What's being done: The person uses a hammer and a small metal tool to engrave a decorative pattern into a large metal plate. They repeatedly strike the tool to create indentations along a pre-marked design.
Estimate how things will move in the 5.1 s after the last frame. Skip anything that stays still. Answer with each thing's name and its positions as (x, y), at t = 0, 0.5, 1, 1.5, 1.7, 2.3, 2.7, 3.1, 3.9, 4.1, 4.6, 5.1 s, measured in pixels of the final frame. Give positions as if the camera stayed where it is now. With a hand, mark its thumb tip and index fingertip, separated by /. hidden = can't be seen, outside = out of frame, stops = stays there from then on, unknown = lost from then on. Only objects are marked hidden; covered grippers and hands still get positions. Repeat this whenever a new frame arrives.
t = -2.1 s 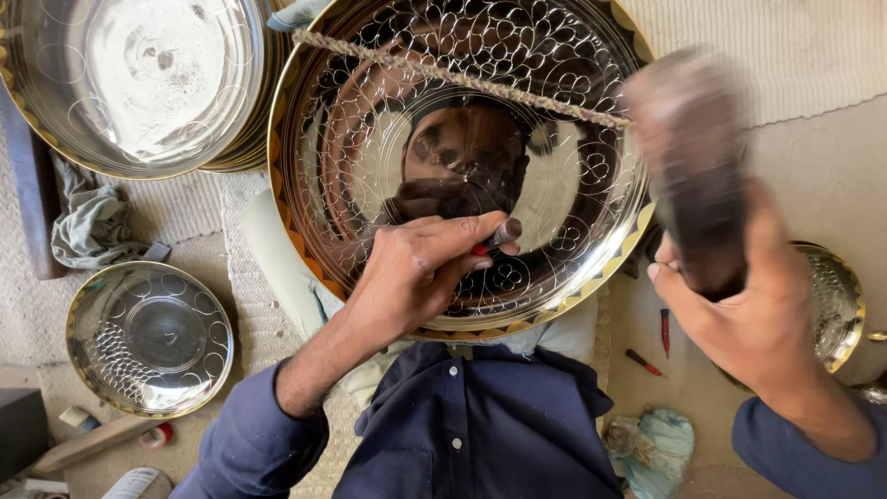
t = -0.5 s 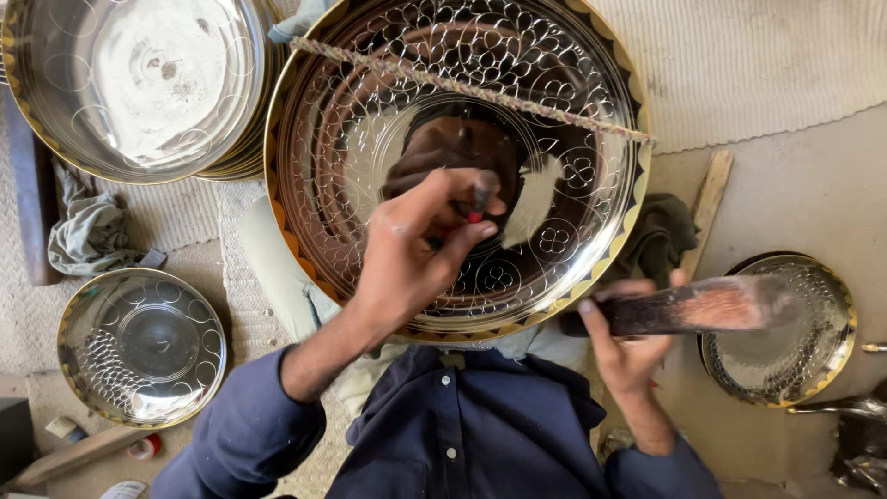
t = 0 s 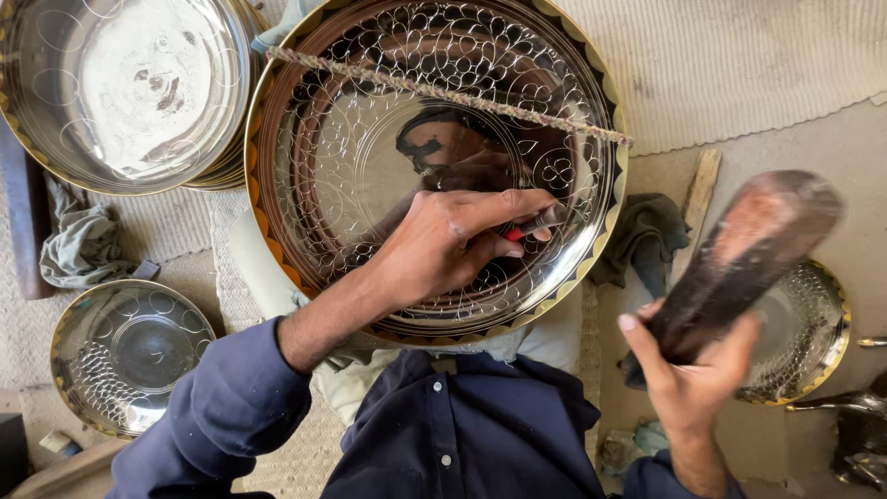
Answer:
dark wooden mallet block: (728, 277) (788, 299) (640, 269) (671, 319) (676, 326) (651, 266) (661, 212) (585, 204) (652, 190) (805, 269) (677, 299) (618, 286)
small metal chisel with red band: (528, 227) (533, 237) (539, 248) (549, 277) (549, 281) (534, 250) (496, 225) (470, 230) (508, 226) (515, 228) (537, 274) (525, 266)
left hand: (518, 248)/(550, 195) (516, 256)/(561, 210) (518, 265)/(576, 229) (512, 276)/(586, 269) (511, 281)/(590, 275) (509, 258)/(562, 227) (477, 240)/(501, 190) (469, 239)/(474, 186) (495, 245)/(517, 192) (498, 250)/(527, 200) (520, 285)/(575, 263) (503, 276)/(558, 249)
right hand: (638, 322)/(723, 289) (691, 312)/(779, 264) (654, 317)/(698, 256) (621, 334)/(695, 302) (615, 332)/(690, 313) (632, 309)/(682, 254) (670, 258)/(707, 207) (668, 241)/(620, 157) (719, 226)/(729, 178) (720, 264)/(746, 260) (626, 328)/(675, 289) (628, 318)/(681, 281)

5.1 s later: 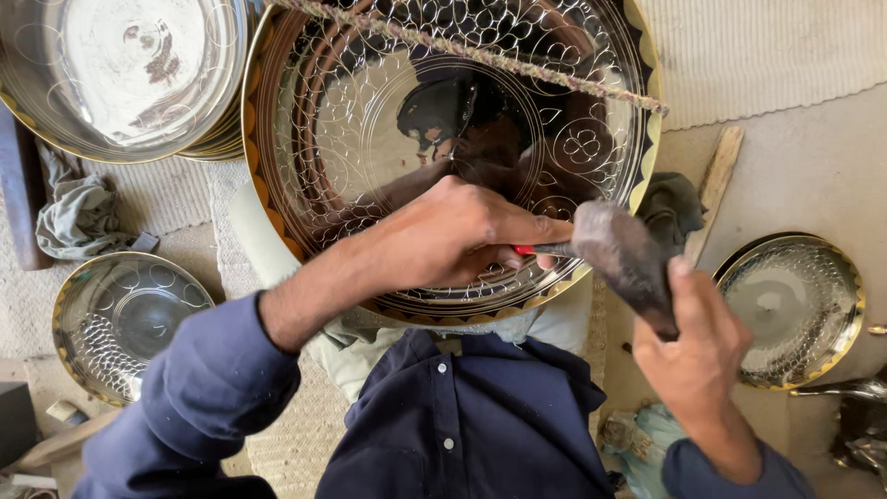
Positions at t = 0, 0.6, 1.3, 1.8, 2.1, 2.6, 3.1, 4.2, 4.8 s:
dark wooden mallet block: (635, 273) (600, 189) (613, 165) (623, 225) (700, 254) (629, 260) (624, 142) (622, 274) (616, 260)
small metal chisel with red band: (541, 249) (472, 212) (472, 207) (507, 223) (536, 250) (532, 248) (477, 222) (532, 260) (520, 252)
left hand: (516, 260)/(577, 232) (472, 229)/(470, 172) (489, 226)/(472, 180) (496, 238)/(524, 188) (522, 268)/(572, 229) (508, 256)/(557, 222) (477, 240)/(479, 187) (513, 270)/(564, 241) (491, 259)/(548, 227)
right hand: (643, 306)/(704, 269) (674, 232)/(639, 147) (690, 230)/(651, 123) (696, 266)/(721, 203) (646, 306)/(707, 245) (648, 299)/(701, 234) (665, 231)/(639, 133) (649, 313)/(689, 253) (651, 294)/(683, 233)

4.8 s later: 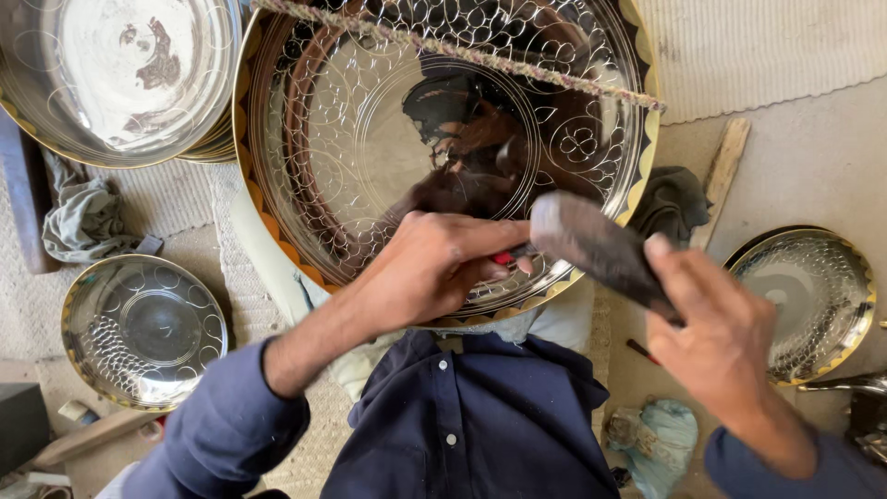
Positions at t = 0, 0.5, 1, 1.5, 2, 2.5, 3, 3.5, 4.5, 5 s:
dark wooden mallet block: (614, 258) (600, 181) (596, 213) (676, 233) (620, 340) (711, 401) (699, 321) (692, 298) (589, 180) (832, 178)
small metal chisel with red band: (514, 254) (464, 225) (487, 235) (524, 256) (533, 312) (540, 253) (528, 280) (527, 280) (451, 240) (497, 241)
left hand: (485, 261)/(542, 228) (477, 252)/(467, 201) (483, 251)/(492, 200) (506, 275)/(550, 232) (514, 318)/(583, 324) (527, 273)/(578, 246) (502, 291)/(568, 263) (502, 293)/(563, 259) (469, 265)/(448, 211) (494, 272)/(503, 208)
right hand: (650, 292)/(681, 231) (673, 247)/(628, 141) (668, 250)/(640, 164) (661, 300)/(699, 199) (629, 346)/(689, 339) (605, 343)/(690, 337) (625, 356)/(700, 323) (639, 350)/(695, 289) (667, 259)/(613, 162) (713, 264)/(832, 173)

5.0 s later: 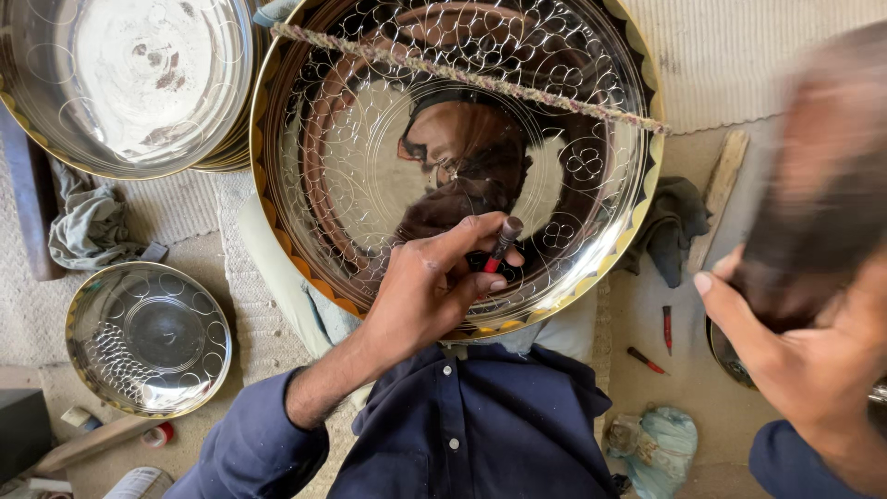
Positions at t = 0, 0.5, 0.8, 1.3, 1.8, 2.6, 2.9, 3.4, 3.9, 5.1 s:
dark wooden mallet block: (818, 194) (673, 280) (624, 343) (697, 405) (684, 335) (598, 186) (630, 219) (623, 270) (636, 265) (591, 237)
small metal chisel with red band: (499, 251) (530, 285) (535, 318) (532, 346) (527, 294) (456, 248) (493, 253) (515, 267) (486, 253) (475, 252)
left hand: (496, 281)/(505, 219) (506, 306)/(564, 265) (501, 321)/(573, 309) (497, 347)/(568, 355) (502, 308)/(556, 275) (470, 280)/(452, 232) (491, 285)/(495, 230) (507, 297)/(535, 240) (478, 285)/(494, 230) (473, 281)/(476, 234)
right hand: (706, 275)/(817, 190) (644, 348)/(680, 275) (627, 367)/(667, 335) (619, 382)/(659, 373) (646, 360)/(738, 332) (662, 272)/(599, 175) (644, 283)/(659, 179) (662, 332)/(673, 253) (660, 318)/(677, 241) (649, 293)/(604, 201)

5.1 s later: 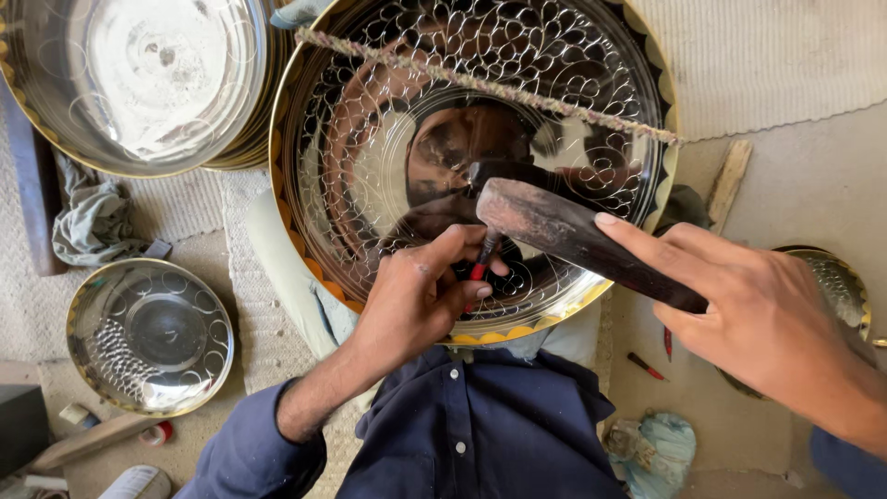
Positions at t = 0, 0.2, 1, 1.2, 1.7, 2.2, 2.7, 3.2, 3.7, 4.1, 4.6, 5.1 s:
dark wooden mallet block: (599, 245) (602, 249) (660, 315) (724, 333) (658, 282) (657, 266) (667, 266) (708, 238) (876, 210) (654, 193) (691, 216) (729, 307)
small metal chisel with red band: (484, 258) (480, 258) (529, 257) (537, 263) (532, 260) (525, 254) (501, 214) (521, 204) (529, 214) (513, 222) (557, 219) (588, 270)
left hand: (481, 286)/(485, 240) (479, 281)/(486, 238) (519, 272)/(558, 229) (517, 279)/(569, 241) (515, 276)/(560, 237) (513, 272)/(552, 230) (500, 226)/(519, 197) (532, 222)/(522, 170) (533, 226)/(532, 183) (522, 229)/(504, 177) (540, 237)/(570, 181) (552, 265)/(637, 253)
right hand: (655, 302)/(613, 210) (657, 298)/(638, 205) (600, 347)/(637, 330) (640, 358)/(744, 326) (657, 333)/(700, 275) (665, 321)/(710, 257) (643, 316)/(704, 259) (624, 299)/(663, 265) (748, 262)/(772, 239) (756, 244)/(692, 159) (751, 288)/(749, 198) (665, 330)/(761, 299)

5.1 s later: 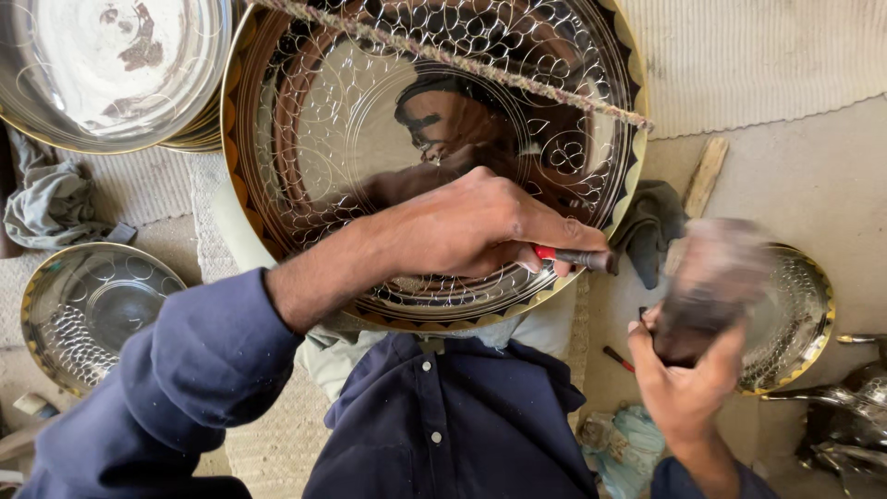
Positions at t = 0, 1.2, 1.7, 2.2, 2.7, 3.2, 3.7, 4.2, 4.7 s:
dark wooden mallet block: (704, 298) (663, 249) (648, 141) (645, 172) (677, 243) (680, 325) (691, 257) (647, 205) (588, 127)
small metal chisel with red band: (565, 256) (543, 220) (476, 202) (484, 203) (545, 231) (553, 280) (533, 216) (519, 211) (448, 208)
left hand: (530, 251)/(615, 239) (523, 235)/(573, 184) (484, 216)/(471, 172) (491, 218)/(482, 169) (519, 245)/(574, 203) (524, 283)/(595, 275) (518, 231)/(562, 179) (498, 221)/(535, 171) (466, 220)/(443, 183)
right hand: (641, 321)/(736, 291) (685, 294)/(744, 246) (739, 217)/(674, 139) (736, 220)/(672, 135) (666, 299)/(704, 233) (620, 324)/(705, 305) (665, 297)/(751, 256) (680, 261)/(711, 180) (686, 203)/(627, 102)

